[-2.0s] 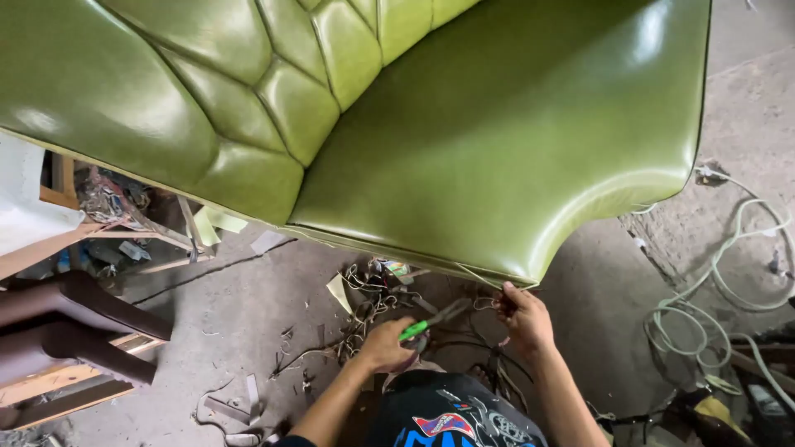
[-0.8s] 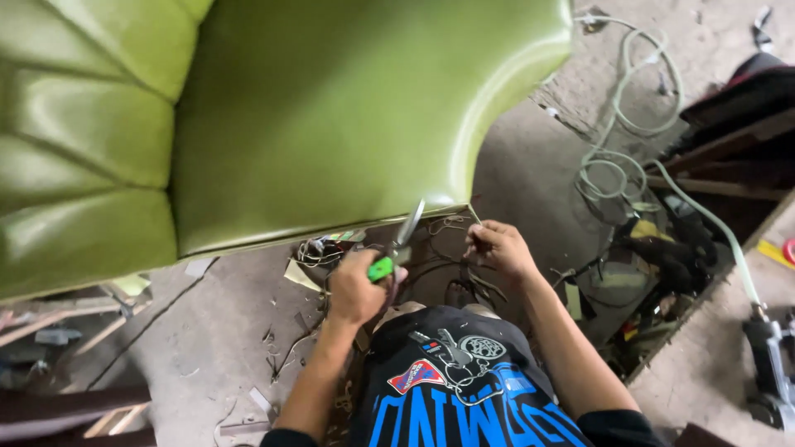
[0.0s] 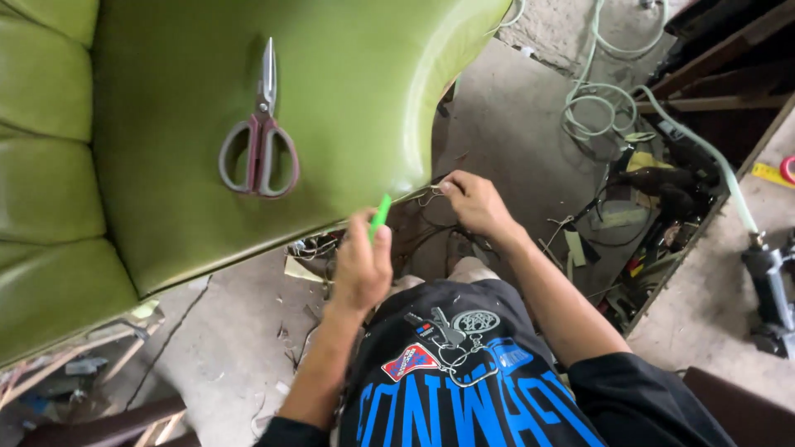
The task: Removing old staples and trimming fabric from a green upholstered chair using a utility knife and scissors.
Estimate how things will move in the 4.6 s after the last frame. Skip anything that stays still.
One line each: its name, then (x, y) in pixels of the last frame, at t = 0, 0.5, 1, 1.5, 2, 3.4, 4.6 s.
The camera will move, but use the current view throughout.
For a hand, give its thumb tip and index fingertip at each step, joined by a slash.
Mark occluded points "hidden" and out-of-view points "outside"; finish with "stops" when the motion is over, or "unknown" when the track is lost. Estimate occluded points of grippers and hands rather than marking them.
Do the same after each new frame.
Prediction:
green utility knife: (380, 215) (420, 216) (420, 208) (422, 203) (419, 204) (411, 204) (402, 208)
short green vinyl strip: (439, 187) (437, 190) (437, 191) (440, 193) (442, 195) (446, 204) (446, 207)
left hand: (383, 228)/(376, 212) (422, 228)/(415, 222) (421, 225)/(414, 217) (419, 221)/(411, 217) (416, 223)/(406, 210) (408, 225)/(400, 212) (399, 227)/(390, 210)
right hand: (444, 184)/(440, 185) (443, 190)/(446, 206) (442, 192)/(449, 211) (449, 198)/(455, 216) (453, 204)/(453, 219) (462, 214)/(458, 228) (467, 223)/(462, 230)

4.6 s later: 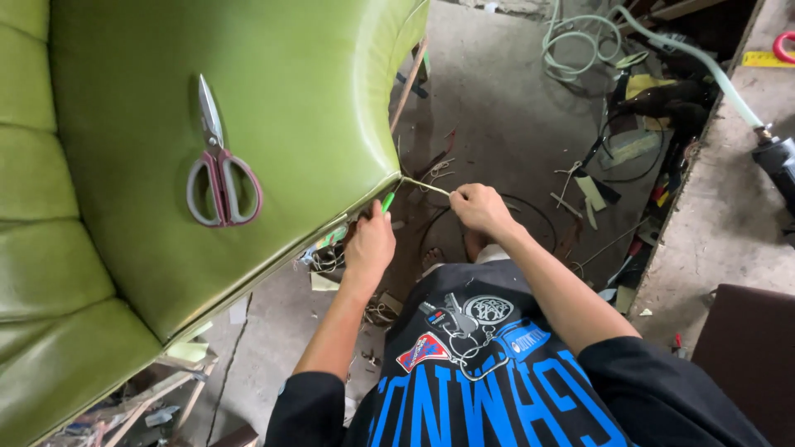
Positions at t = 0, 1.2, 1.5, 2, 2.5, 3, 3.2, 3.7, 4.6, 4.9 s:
green utility knife: (388, 200) (390, 196) (390, 193) (384, 199) (386, 199) (399, 189) (398, 194) (402, 193) (401, 190) (429, 200)
short green vinyl strip: (431, 187) (413, 188) (413, 188) (414, 189) (409, 186) (446, 232) (448, 228) (444, 233) (581, 190) (535, 196)
left hand: (389, 219)/(378, 205) (373, 227)/(382, 200) (374, 229)/(382, 197) (368, 238)/(376, 207) (374, 231)/(380, 204) (388, 223)/(392, 197) (389, 233)/(391, 200) (397, 224)/(396, 196) (400, 216)/(396, 194) (435, 214)/(423, 199)
right hand: (455, 198)/(454, 206) (414, 194)/(412, 193) (418, 195)/(415, 195) (419, 196)/(419, 200) (406, 187)/(409, 190) (411, 181)/(410, 191) (414, 178)/(414, 186) (416, 182)/(416, 190) (585, 133)/(581, 144) (538, 167)/(558, 147)

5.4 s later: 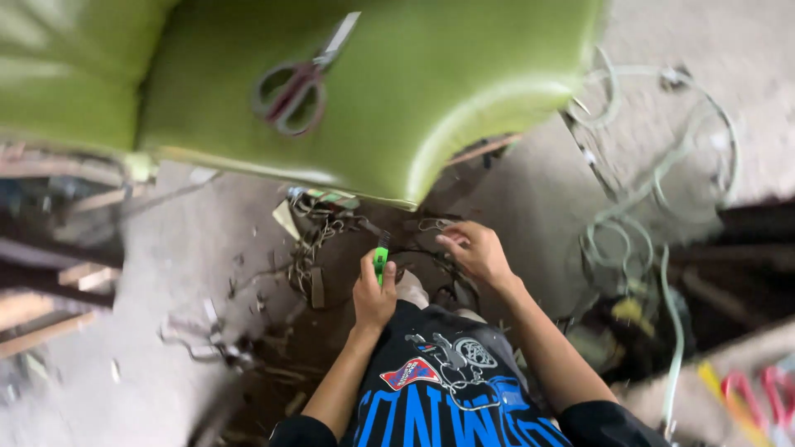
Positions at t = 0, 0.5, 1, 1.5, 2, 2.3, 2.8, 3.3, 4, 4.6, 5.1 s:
green utility knife: (380, 260) (359, 228) (358, 203) (336, 199) (335, 202) (336, 198) (354, 193) (337, 191) (322, 192) (300, 185) (293, 187)
long thin green vinyl strip: hidden (374, 201) (373, 203) (356, 197) (350, 200) (352, 201) (344, 209) (336, 207) (327, 210) (311, 215) (308, 222)
left hand: (390, 263)/(379, 252) (365, 231)/(356, 222) (369, 212)/(354, 203) (347, 203)/(334, 192) (344, 208)/(331, 197) (341, 209)/(333, 193) (356, 200)/(345, 193) (348, 201)/(335, 193) (327, 199)/(314, 187) (305, 185)/(298, 185) (297, 189)/(292, 188)
right hand: (439, 240)/(444, 232) (398, 206)/(422, 199) (382, 231)/(381, 217) (354, 203)/(354, 219) (341, 212)/(362, 230) (342, 221)/(371, 220) (339, 225)/(371, 215) (338, 230)/(365, 216) (336, 239)/(358, 225) (322, 247)/(345, 232) (322, 255)/(345, 239)

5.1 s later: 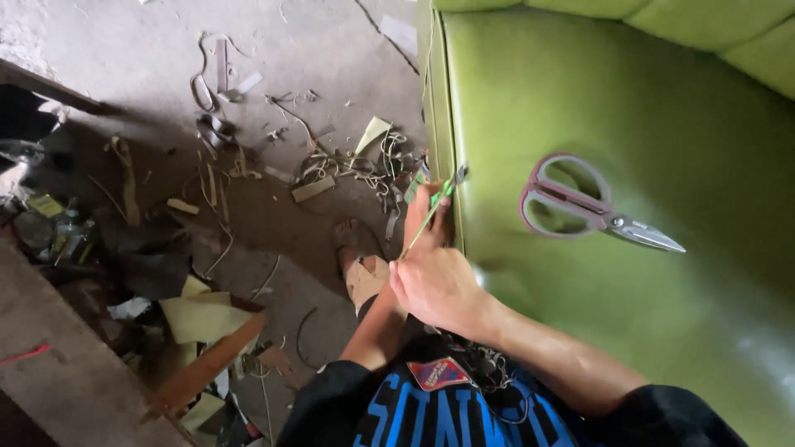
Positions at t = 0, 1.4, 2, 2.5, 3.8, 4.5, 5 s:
green utility knife: (446, 190) (440, 89) (439, 67) (437, 60) (397, 86) (421, 88) (438, 106)
long thin green vinyl strip: (420, 231) (395, 180) (382, 159) (374, 143) (374, 139) (431, 94) (431, 94)
left hand: (447, 198)/(442, 186) (438, 93)/(437, 93) (431, 76)/(434, 87) (434, 63)/(434, 65) (398, 94)/(396, 88) (413, 86)/(419, 93) (440, 97)/(444, 115)
right hand: (396, 272)/(421, 290) (347, 271)/(384, 291) (314, 258)/(357, 281) (293, 249)/(336, 271) (341, 254)/(344, 264) (443, 252)/(450, 251) (536, 280)/(588, 306)

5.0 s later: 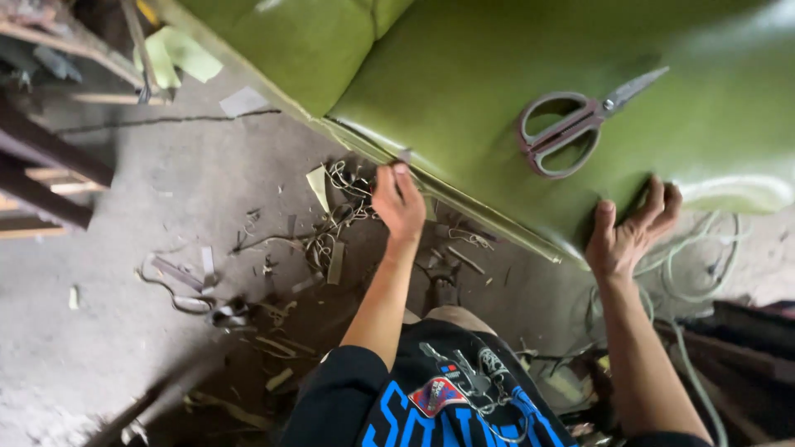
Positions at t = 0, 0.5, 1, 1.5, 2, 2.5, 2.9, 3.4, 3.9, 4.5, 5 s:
scissors with maroon and grey handles: (593, 115) (593, 115) (593, 115) (593, 115) (593, 115) (593, 115) (593, 115) (593, 115) (593, 115) (495, 185) (457, 209)
green utility knife: (400, 169) (395, 164) (425, 182) (434, 185) (484, 226) (501, 231) (539, 268) (607, 285) (510, 297) (507, 263) (466, 271)
left hand: (398, 166)/(407, 167) (393, 163)/(401, 166) (428, 179)/(430, 186) (436, 186)/(443, 191) (488, 220)/(493, 226) (504, 227)/(508, 234) (551, 259)/(542, 267) (628, 297)/(629, 292) (579, 211)/(575, 186) (449, 182)/(481, 161) (428, 190)/(446, 188)
right hand: (607, 207)/(656, 179) (609, 208)/(653, 181) (599, 208)/(649, 183) (596, 205)/(648, 179) (614, 204)/(645, 182) (613, 202)/(643, 181) (647, 223)/(654, 199) (593, 291)/(579, 270) (536, 297)/(529, 290) (506, 238)/(501, 243) (492, 246)/(483, 241)

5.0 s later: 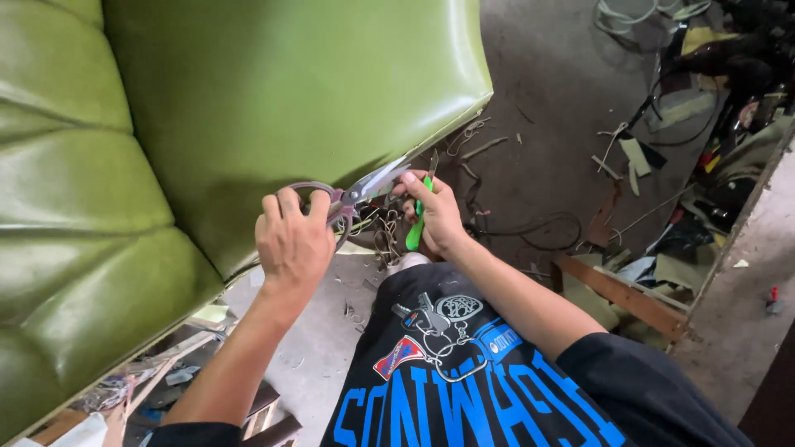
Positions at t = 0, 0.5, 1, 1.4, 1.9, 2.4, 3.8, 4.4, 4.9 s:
scissors with maroon and grey handles: (344, 201) (345, 198) (347, 201) (354, 194) (360, 188) (364, 187) (315, 70) (254, 328) (257, 347)
green utility knife: (421, 209) (410, 199) (410, 202) (415, 201) (417, 195) (425, 194) (362, 233) (309, 280) (276, 285)
left hand: (314, 219)/(314, 206) (312, 208)/(315, 209) (319, 205)/(324, 210) (323, 199)/(326, 205) (328, 191)/(332, 202) (335, 191)/(336, 198) (325, 110)/(294, 103) (270, 351)/(260, 340) (266, 371)/(260, 357)
right hand: (407, 175)/(405, 174) (390, 167)/(390, 172) (397, 163)/(396, 175) (402, 162)/(400, 173) (404, 158)/(396, 176) (416, 152)/(411, 167) (340, 218)/(336, 215) (290, 267)/(286, 250) (254, 283)/(269, 296)

